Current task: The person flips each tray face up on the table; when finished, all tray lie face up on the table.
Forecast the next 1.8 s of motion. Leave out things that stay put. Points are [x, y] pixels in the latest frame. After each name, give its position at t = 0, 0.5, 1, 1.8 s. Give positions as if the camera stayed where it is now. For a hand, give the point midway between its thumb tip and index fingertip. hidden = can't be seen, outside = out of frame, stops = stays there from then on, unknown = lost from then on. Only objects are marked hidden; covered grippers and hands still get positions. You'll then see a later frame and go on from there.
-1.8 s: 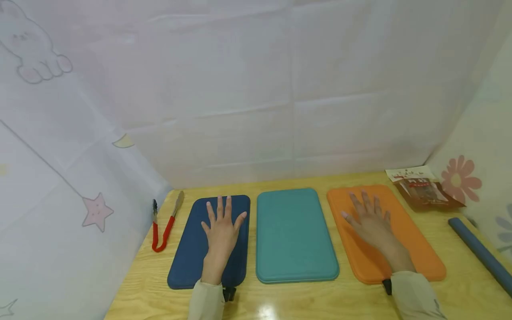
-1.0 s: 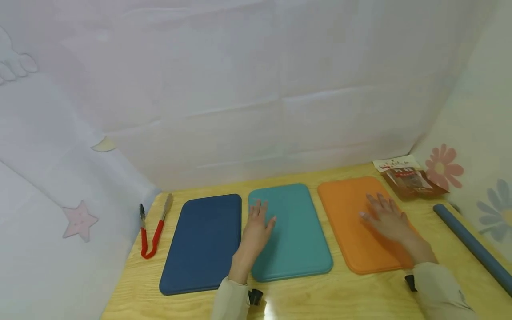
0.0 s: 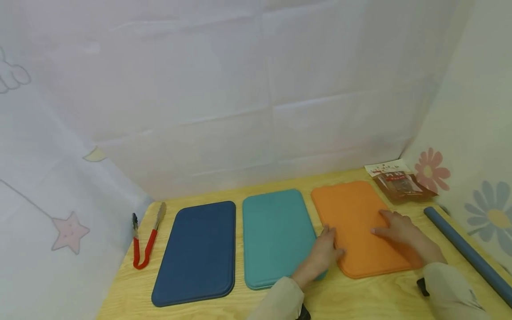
orange tray: [364, 227] [364, 226] [365, 226] [374, 219]
left hand: [333, 238] [333, 240] [336, 243] [344, 247]
right hand: [369, 220] [370, 217] [383, 212] [392, 192]

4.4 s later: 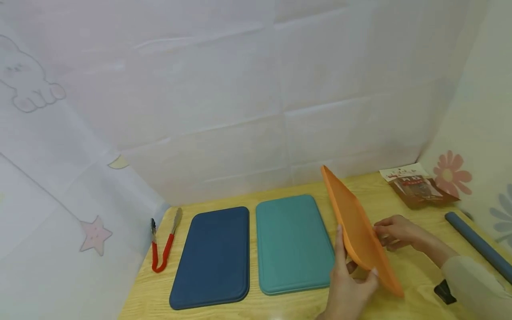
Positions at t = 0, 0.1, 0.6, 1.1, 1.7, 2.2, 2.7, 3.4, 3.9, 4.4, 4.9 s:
orange tray: [359, 229] [360, 230] [368, 238] [377, 240] [383, 237] stops
left hand: [351, 244] [350, 244] [328, 225] [333, 234] [336, 246] unknown
right hand: [369, 227] [369, 229] [382, 234] [398, 231] [405, 223] [407, 221] [400, 212] [318, 218] [308, 226] [314, 218] [316, 213]

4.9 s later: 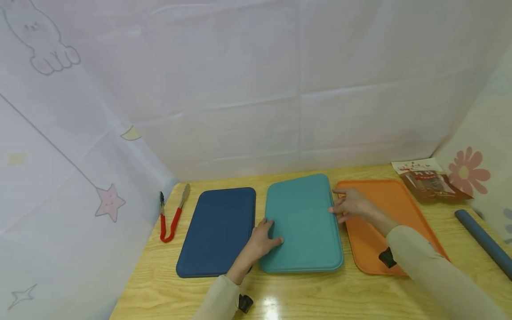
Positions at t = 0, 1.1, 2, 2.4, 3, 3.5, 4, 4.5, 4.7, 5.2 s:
left hand: [271, 229] [285, 260] [291, 258] [292, 248] [294, 244] [274, 232] [255, 207] [258, 209] [258, 212] [259, 217]
right hand: [324, 199] [318, 181] [300, 173] [296, 173] [298, 184] [315, 218] [318, 219] [325, 211] [325, 209] [327, 208]

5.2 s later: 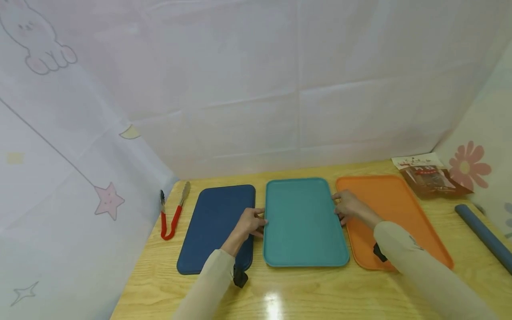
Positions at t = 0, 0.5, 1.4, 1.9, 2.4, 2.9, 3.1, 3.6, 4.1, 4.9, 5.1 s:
left hand: [259, 214] [261, 214] [210, 212] [188, 224] [186, 223] [187, 226] [189, 231] [193, 257] [190, 265] stops
right hand: [327, 204] [326, 200] [265, 202] [239, 217] [240, 213] [240, 207] [239, 205] [240, 199] [238, 198] [230, 187] [228, 184]

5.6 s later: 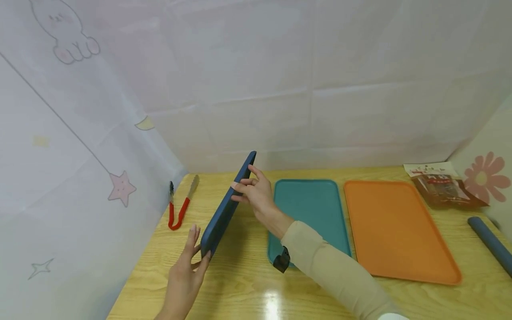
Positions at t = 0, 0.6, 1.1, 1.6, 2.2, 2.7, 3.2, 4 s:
dark blue tray: [228, 207] [226, 209] [222, 210] [211, 211] [212, 217] [218, 218] [223, 218] [225, 221]
left hand: [197, 243] [199, 242] [189, 238] [165, 229] [160, 229] [165, 209] [181, 210] [185, 224]
right hand: [234, 174] [230, 173] [244, 209] [243, 218] [244, 224] [252, 220] [257, 212] [254, 207]

